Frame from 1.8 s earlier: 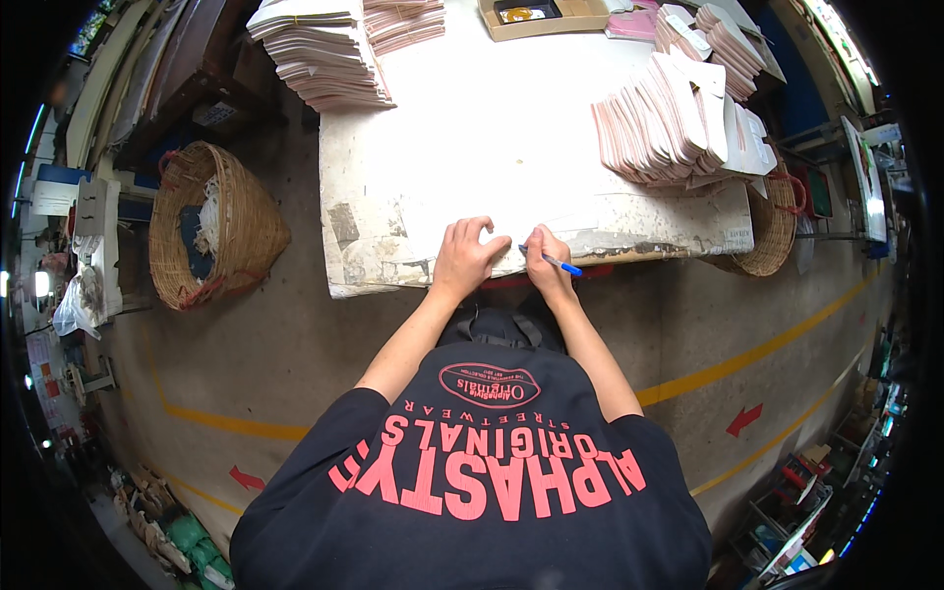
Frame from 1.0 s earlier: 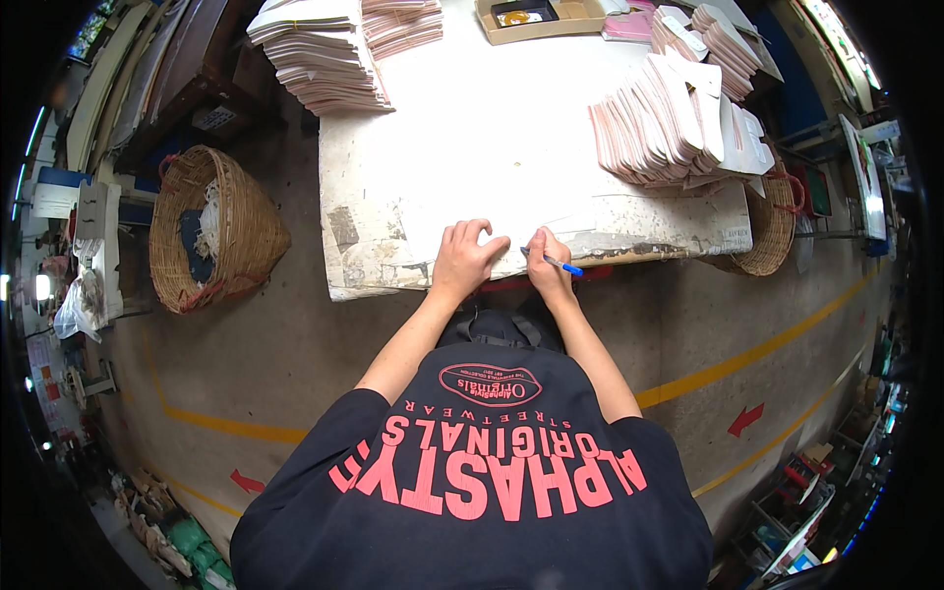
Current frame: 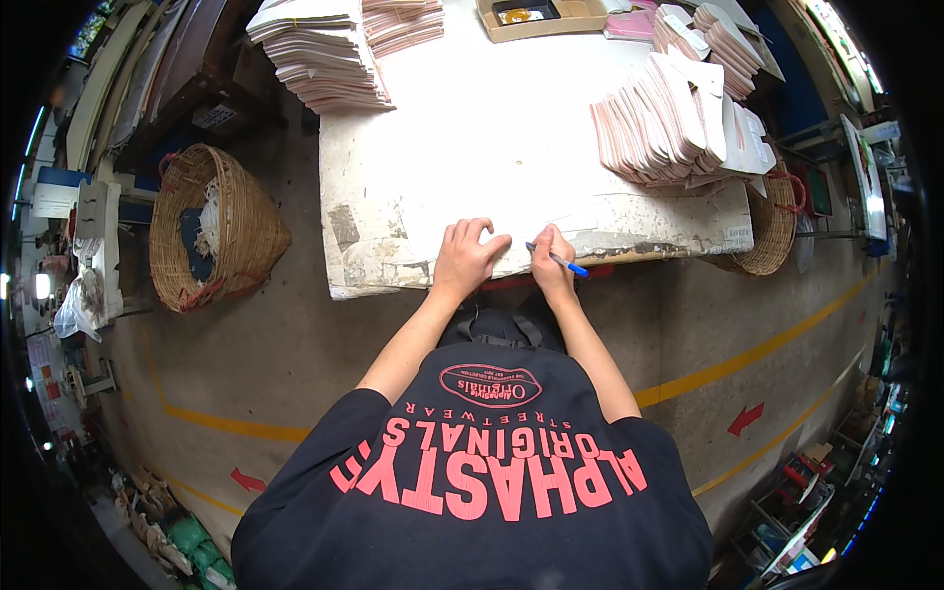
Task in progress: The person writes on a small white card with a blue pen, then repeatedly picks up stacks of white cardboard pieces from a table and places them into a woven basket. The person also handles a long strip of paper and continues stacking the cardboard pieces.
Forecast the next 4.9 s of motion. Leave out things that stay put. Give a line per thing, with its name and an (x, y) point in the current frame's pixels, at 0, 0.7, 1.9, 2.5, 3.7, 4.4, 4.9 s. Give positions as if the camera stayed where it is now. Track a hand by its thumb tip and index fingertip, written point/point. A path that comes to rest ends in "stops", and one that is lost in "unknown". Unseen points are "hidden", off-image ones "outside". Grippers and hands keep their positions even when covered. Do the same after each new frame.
blue pen: (558, 260) (564, 260) (559, 246) (547, 243) (554, 248) (524, 229) (584, 324)
long white paper strip with grey backing: (465, 220) (465, 220) (465, 220) (465, 220) (483, 229) (474, 224) (382, 263)
small white card: (510, 257) (512, 260) (515, 234) (509, 226) (541, 211) (558, 198) (558, 198)
left hand: (497, 249)/(505, 241) (497, 253)/(505, 246) (500, 245)/(498, 214) (491, 240)/(483, 200) (453, 255)/(437, 196) (393, 261)/(385, 204) (336, 281)/(302, 221)
right hand: (545, 227)/(538, 244) (550, 226)/(538, 244) (544, 222)/(569, 208) (527, 233)/(561, 206) (544, 233)/(566, 202) (526, 213)/(560, 199) (587, 293)/(589, 281)

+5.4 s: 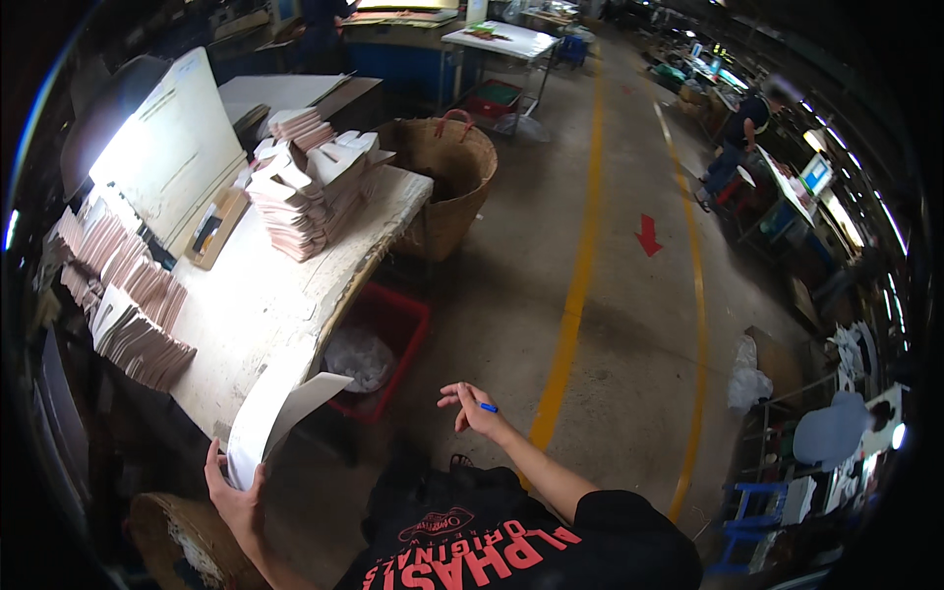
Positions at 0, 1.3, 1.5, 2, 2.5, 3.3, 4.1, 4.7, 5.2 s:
blue pen: (478, 403) (266, 406) (253, 396) (237, 418) (206, 416) (140, 437) (155, 438) (157, 451) (176, 471)
long white paper strip with grey backing: (268, 410) (188, 447) (199, 408) (213, 379) stops
left hand: (260, 468)/(214, 441) (194, 490)/(164, 464) (203, 451)/(175, 429) (211, 412)/(223, 422) (188, 421)/(187, 439) (134, 402)/(143, 398) (142, 420)/(141, 415) (142, 430)/(142, 428) (163, 444)/(163, 444)
right hand: (458, 384)/(443, 389) (249, 396)/(249, 378) (253, 387)/(247, 367) (235, 406)/(241, 402) (219, 393)/(227, 402) (133, 405)/(138, 414) (140, 407)/(144, 422) (146, 418)/(146, 416) (159, 440)/(160, 422)

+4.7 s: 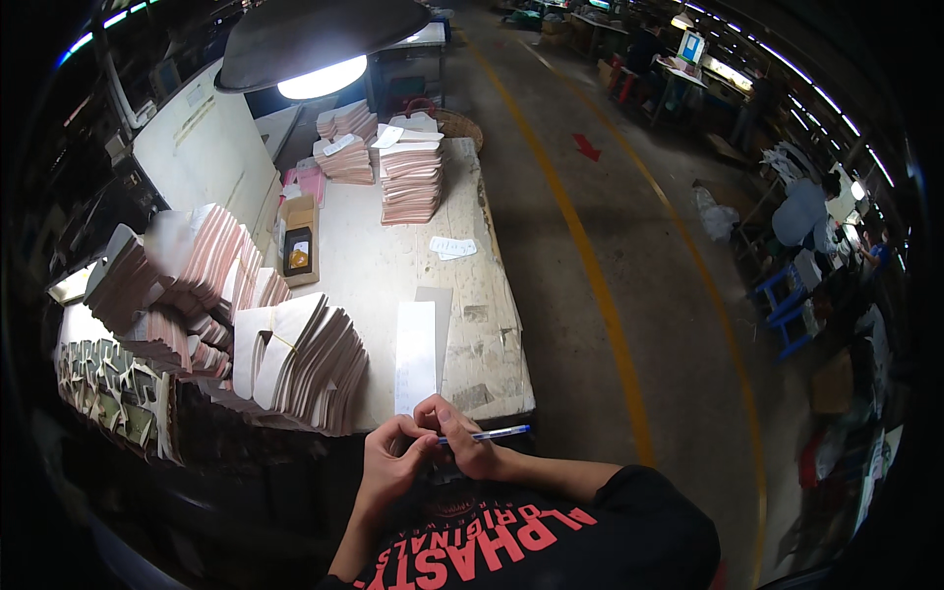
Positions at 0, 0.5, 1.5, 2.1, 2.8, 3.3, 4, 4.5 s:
blue pen: (481, 435) (514, 434) hidden hidden hidden hidden hidden hidden
left hand: (434, 439)/(428, 441) (467, 431)/(461, 437) (552, 446)/(549, 437) (534, 417)/(532, 405) (546, 423)/(544, 411) (545, 421)/(545, 409) (545, 416)/(545, 408) (531, 403)/(539, 400)
right hand: (444, 408)/(418, 425) (485, 410)/(449, 407) (593, 481)/(591, 481) (612, 487)/(608, 490) (607, 499)/(600, 489) (618, 489)/(609, 488) (623, 487)/(614, 487) (633, 477)/(632, 476)

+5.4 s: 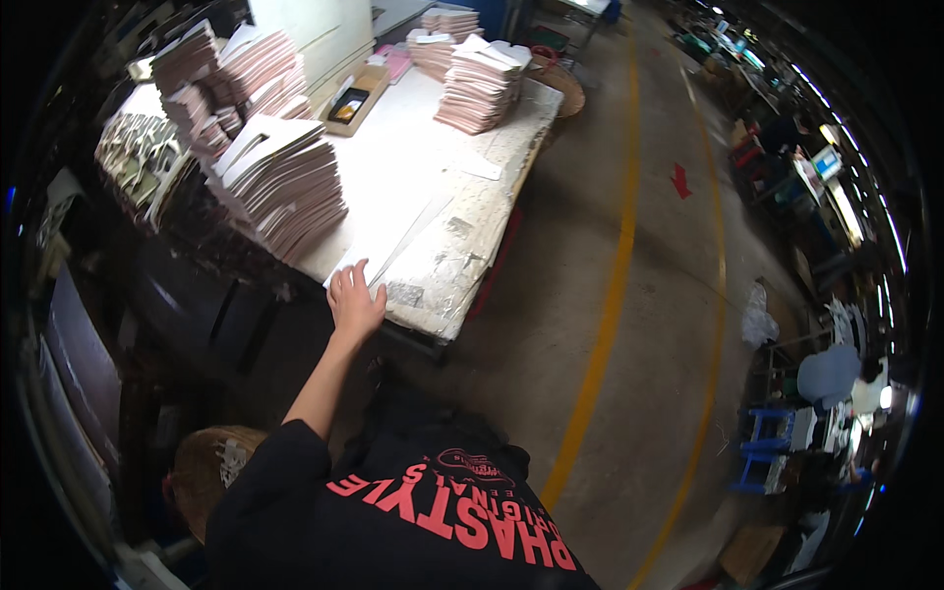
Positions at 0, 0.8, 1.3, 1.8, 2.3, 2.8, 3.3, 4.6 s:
long white paper strip with grey backing: (395, 236) (379, 240) (372, 235) (272, 325) (140, 188) (143, 68) outside outside
left hand: (383, 291)/(363, 262) (374, 294)/(354, 260) (383, 307)/(354, 264) (250, 392)/(251, 323) (146, 255)/(136, 223) (109, 115)/(118, 99) (124, 27)/(129, 7) outside
right hand: (508, 492)/(509, 492) (507, 487)/(506, 488) (508, 468)/(509, 470) (400, 273)/(379, 295) (251, 171)/(256, 172) (222, 23)/(239, 9) outside outside

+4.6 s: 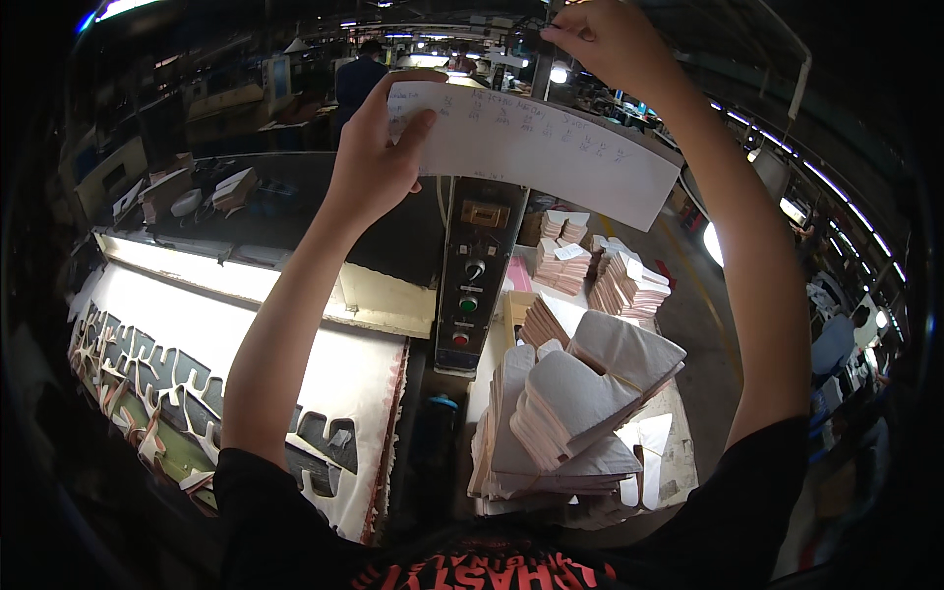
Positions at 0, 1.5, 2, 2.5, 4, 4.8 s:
long white paper strip with grey backing: (534, 145) (539, 92) (539, 98) (548, 99) hidden hidden
thick banded bundle of white and pink pieces: (593, 383) (593, 383) (593, 383) (593, 383) (571, 377) (396, 310)
left hand: (430, 114)/(433, 87) (444, 47)/(454, 21) (447, 44)/(462, 21) (446, 45)/(458, 23) (535, 406)/(489, 328) (318, 331)/(331, 294)
right hand: (558, 40)/(563, 38) (560, 23)/(555, 31) (557, 19)/(556, 32) (566, 20)/(566, 31) (660, 364)/(657, 319) (666, 403)/(670, 367)

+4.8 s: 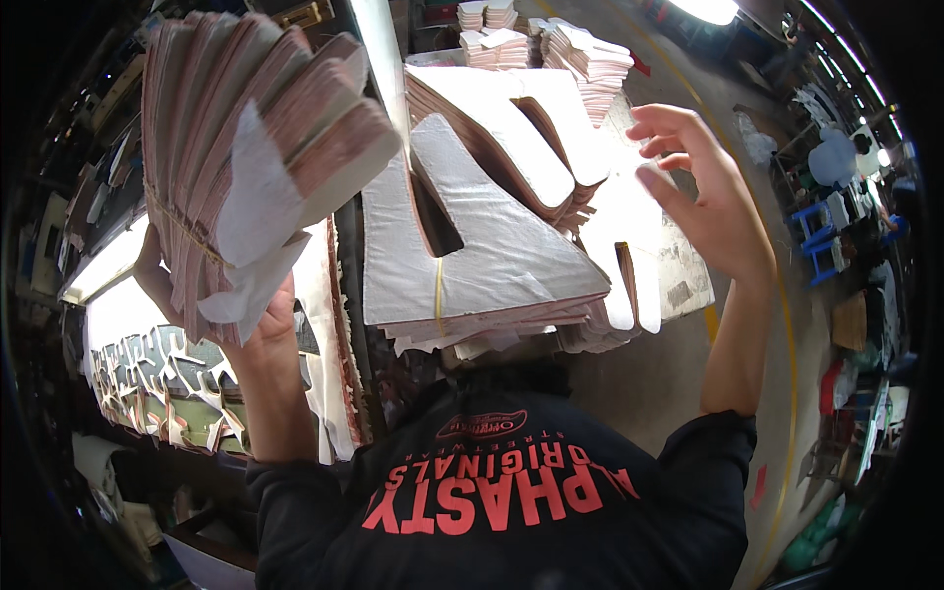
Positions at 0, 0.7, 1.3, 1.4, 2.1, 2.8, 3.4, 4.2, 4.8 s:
thick banded bundle of white and pink pieces: (251, 170) (347, 246) (350, 213) (352, 210) (362, 209) stops
bundle of notched white and pink pieces: (627, 265) (605, 277) (662, 255) (662, 255) (694, 238) (654, 253) (651, 256) (651, 253) (661, 242)
left hand: (149, 247)/(168, 198) (219, 286)/(176, 237) (313, 341)/(222, 295) (316, 338)/(225, 295) (685, 327)/(636, 269) (561, 284)/(533, 271) (569, 281)/(547, 270) stops
right hand: (641, 183)/(635, 129) (609, 252)/(567, 219) (677, 235)/(664, 211) (678, 240)/(669, 221) (699, 229)/(680, 222) (656, 274)/(649, 247) (662, 276)/(649, 257) (666, 278)/(654, 256) (669, 232)/(670, 226)

